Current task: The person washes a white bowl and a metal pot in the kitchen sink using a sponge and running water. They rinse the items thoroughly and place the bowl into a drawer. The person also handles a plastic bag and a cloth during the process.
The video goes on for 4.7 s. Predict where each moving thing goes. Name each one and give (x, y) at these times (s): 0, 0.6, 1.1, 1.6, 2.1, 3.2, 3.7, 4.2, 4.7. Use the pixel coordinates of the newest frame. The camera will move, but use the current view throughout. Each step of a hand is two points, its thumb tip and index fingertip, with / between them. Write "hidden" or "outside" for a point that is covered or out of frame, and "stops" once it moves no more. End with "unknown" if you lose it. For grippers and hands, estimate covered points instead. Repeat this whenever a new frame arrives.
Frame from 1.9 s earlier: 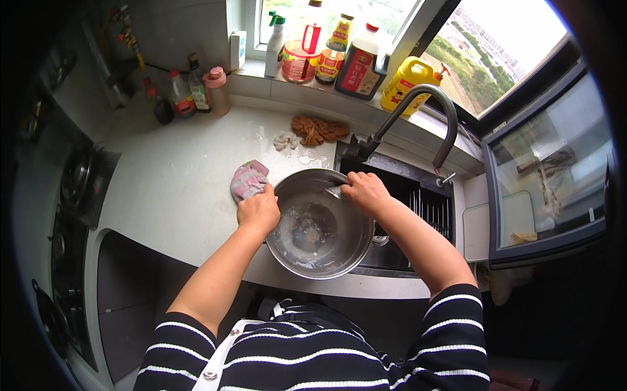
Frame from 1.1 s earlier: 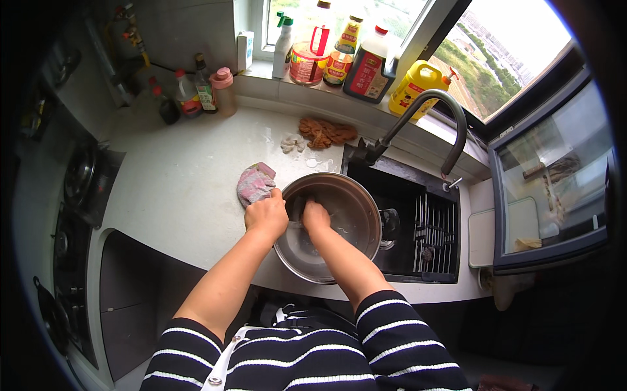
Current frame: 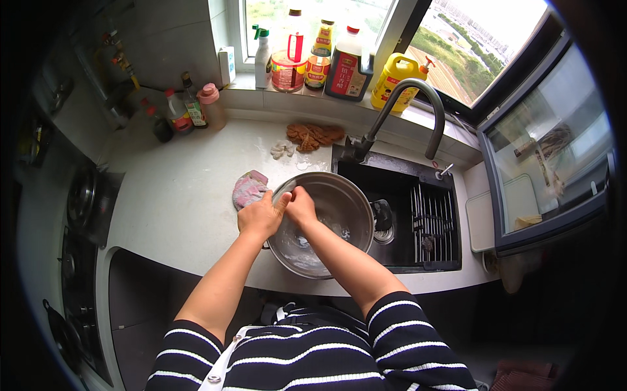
steel pot with black handles: (320, 225) (318, 221) (317, 224) (310, 225) (325, 222) (369, 206) (362, 198) (361, 199) (390, 205)
gray scouring sponge: (288, 195) (333, 265) (401, 194) (389, 207) (390, 201) (381, 218) (367, 214) (365, 213) (436, 203)
left hand: (288, 196)/(268, 195) (271, 206)/(262, 206) (271, 211)/(260, 206) (266, 205)/(253, 192) (263, 216)/(260, 210) (400, 192)/(398, 181) (415, 220)/(420, 208) (420, 232)/(428, 221) (350, 197)/(345, 192)
right hand: (282, 198)/(290, 196) (333, 278)/(339, 259) (398, 198)/(405, 195) (386, 206)/(383, 200) (378, 204)/(384, 194) (376, 222)/(374, 215) (361, 221)/(359, 212) (356, 219)/(357, 208) (432, 206)/(424, 200)

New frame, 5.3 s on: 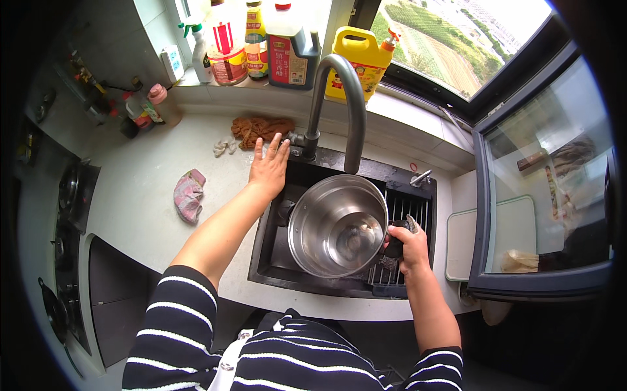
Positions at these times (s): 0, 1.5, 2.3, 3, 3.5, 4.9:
steel pot with black handles: (338, 227) (322, 250) (322, 248) (324, 248) (319, 250) (331, 222)
gray scouring sponge: (411, 225) (331, 234) (320, 236) (298, 214) (324, 261) (367, 196)
left hand: (278, 165)/(287, 147) (279, 246)/(284, 240) (275, 245)/(280, 235) (269, 222)/(280, 237) (279, 228)/(280, 230) (296, 240)/(306, 226)
right hand: (392, 228)/(394, 225) (331, 243)/(333, 222) (318, 251)/(316, 247) (297, 207)/(295, 212) (321, 272)/(333, 262) (372, 194)/(362, 189)

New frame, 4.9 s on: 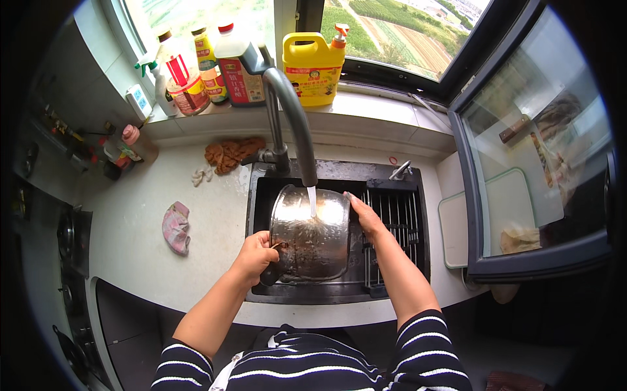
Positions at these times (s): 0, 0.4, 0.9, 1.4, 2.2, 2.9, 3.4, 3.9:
steel pot with black handles: (311, 235) (320, 218) (312, 243) (309, 241) (306, 217) (325, 207) (303, 228) (320, 235)
gray scouring sponge: (348, 199) (312, 222) (333, 191) (339, 191) (345, 211) (390, 233) stops
left hand: (278, 257)/(287, 242) (292, 237)/(293, 230) (275, 268)/(285, 251) (272, 274)/(282, 253) (274, 240)/(280, 234) (315, 215)/(318, 214) (261, 166)/(239, 156) (284, 222)/(268, 203)
right hand: (352, 197)/(342, 194) (307, 257)/(299, 240) (341, 197)/(333, 184) (315, 213)/(308, 198) (335, 231)/(347, 209) (316, 253)/(318, 224) (328, 220)/(330, 200) (337, 236)/(336, 217)

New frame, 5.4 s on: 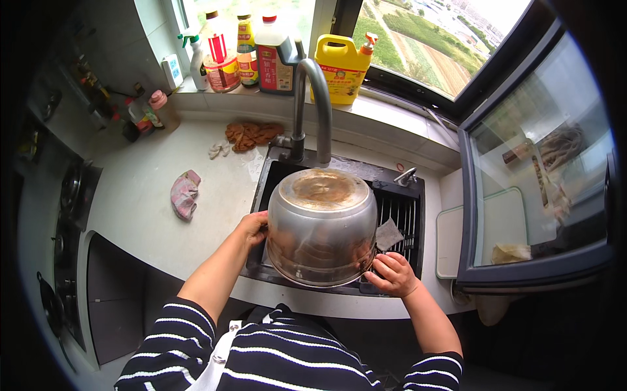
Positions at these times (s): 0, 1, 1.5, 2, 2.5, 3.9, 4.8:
steel pot with black handles: (321, 225) (334, 205) (330, 220) (331, 237) (244, 232) (113, 169) (89, 175)
steel and glass pot lid: (71, 190) (71, 190) (71, 190) (71, 190) (71, 190) (66, 187) (56, 195)
left hand: (273, 218)/(277, 214) (264, 198)/(268, 206) (274, 181)/(272, 189) (269, 206)/(273, 213) (167, 233)/(173, 227) (74, 191)/(78, 192) (43, 197)/(44, 191)
right hand: (375, 274)/(366, 274) (382, 253)/(385, 243) (390, 224)/(389, 219) (397, 192)/(386, 199) (304, 212)/(304, 205) (112, 139)/(116, 137) (78, 189)/(75, 180)

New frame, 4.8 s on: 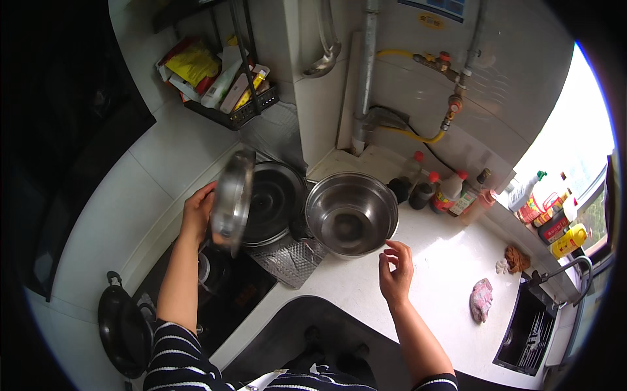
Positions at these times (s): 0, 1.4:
steel and glass pot lid: (233, 200) (540, 326)
left hand: (213, 194)/(217, 184) (524, 286)/(527, 276)
right hand: (382, 256)/(388, 243) (541, 343)/(538, 342)

